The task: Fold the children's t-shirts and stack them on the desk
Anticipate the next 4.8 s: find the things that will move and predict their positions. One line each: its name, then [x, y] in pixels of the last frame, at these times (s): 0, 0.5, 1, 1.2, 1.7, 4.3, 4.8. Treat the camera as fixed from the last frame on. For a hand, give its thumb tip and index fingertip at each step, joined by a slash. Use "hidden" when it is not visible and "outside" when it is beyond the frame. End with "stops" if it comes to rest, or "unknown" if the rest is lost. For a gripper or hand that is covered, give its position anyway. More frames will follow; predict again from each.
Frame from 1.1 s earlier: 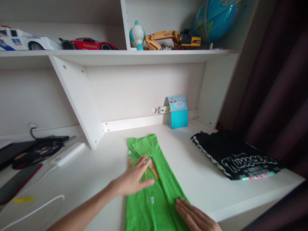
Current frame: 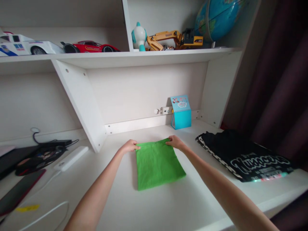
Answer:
green t-shirt: [158, 164] [157, 144] [166, 179] [166, 173] [164, 178] [207, 144] hidden
black t-shirt with white lettering: [242, 155] [242, 155] [242, 155] [242, 155] [242, 155] [211, 159] [104, 194]
black t-shirt with rainbow sequin picture: [269, 177] [269, 177] [269, 177] [269, 177] [269, 177] [219, 167] [129, 191]
left hand: [141, 149]/[140, 149] [137, 135]/[137, 131] [150, 172]/[154, 163] [166, 201]/[171, 191] [148, 173]/[148, 163] [129, 217]/[134, 210] [92, 189]/[92, 181]
right hand: [166, 142]/[167, 141] [169, 133]/[169, 130] [173, 163]/[165, 160] [177, 165]/[173, 161] [184, 175]/[186, 176] [210, 128]/[210, 128] [157, 148]/[157, 150]

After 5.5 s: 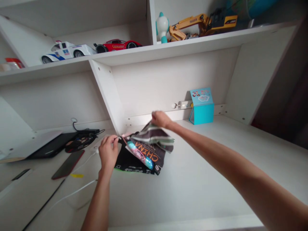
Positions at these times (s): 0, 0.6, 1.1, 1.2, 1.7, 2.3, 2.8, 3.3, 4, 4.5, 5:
black t-shirt with white lettering: [128, 164] [128, 164] [128, 164] [128, 164] [128, 164] [128, 164] [120, 157] [115, 140] hidden hidden hidden
grey and green striped t-shirt: [154, 135] [164, 119] [169, 123] [169, 123] [170, 127] [170, 128] [170, 129] [171, 131] [172, 132] [171, 142] [174, 163]
white t-shirt with black stripes: [120, 139] [116, 145] [110, 158] [110, 158] [129, 163] [111, 139] [107, 141] hidden hidden hidden hidden
pink t-shirt with lettering: [126, 137] [126, 137] [153, 158] [139, 134] [88, 154] stops
black t-shirt with rainbow sequin picture: [144, 156] [144, 156] [144, 156] [144, 156] [144, 156] [144, 156] [144, 156] [144, 156] [114, 138] [116, 147] [116, 147]
left hand: [117, 141]/[118, 140] [116, 116]/[116, 112] [142, 141]/[145, 145] [124, 124]/[125, 124] [131, 153]/[132, 155] [108, 129]/[111, 127] [133, 163]/[134, 159] [114, 128]/[107, 122] [103, 124]/[98, 121] [160, 157]/[158, 142] [158, 163]/[157, 168]
right hand: [155, 119]/[154, 120] [167, 95]/[165, 93] [169, 98]/[168, 97] [172, 98]/[171, 97] [170, 107]/[169, 106] [173, 106]/[172, 106] [175, 111]/[174, 110] [172, 112]/[172, 112] [178, 111]/[178, 111] [170, 137]/[168, 138] [192, 169]/[192, 172]

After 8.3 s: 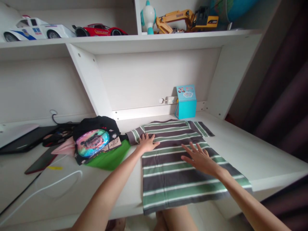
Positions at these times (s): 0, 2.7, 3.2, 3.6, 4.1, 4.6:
grey and green striped t-shirt: [178, 160] [172, 166] stops
phone in magenta case: hidden outside [129, 213] [134, 208] stops
right hand: [181, 158]/[181, 146] outside/[125, 225] outside/[140, 194] outside/[153, 194] outside/[154, 198] outside/[151, 189]

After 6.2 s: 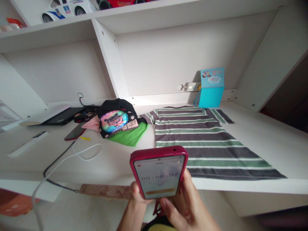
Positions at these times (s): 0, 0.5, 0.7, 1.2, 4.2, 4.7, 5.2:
right hand: [164, 202]/[174, 158] [164, 201]/[176, 159] [163, 201]/[175, 159] [163, 201]/[176, 159] [184, 148]/[179, 141] [170, 162]/[166, 145] [171, 176]/[160, 159]

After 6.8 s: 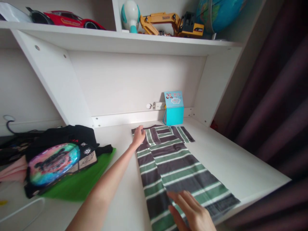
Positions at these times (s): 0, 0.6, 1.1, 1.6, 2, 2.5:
grey and green striped t-shirt: [174, 170] [160, 177] [159, 172] [158, 173] [159, 174] [161, 176]
left hand: [145, 130]/[144, 127] [135, 143]/[133, 137] [135, 144]/[132, 137] [137, 144]/[133, 137] stops
right hand: [171, 207]/[166, 197] [148, 148]/[148, 148] [146, 134]/[149, 133] [134, 137]/[134, 132] [163, 129]/[165, 127] [176, 133]/[177, 135]

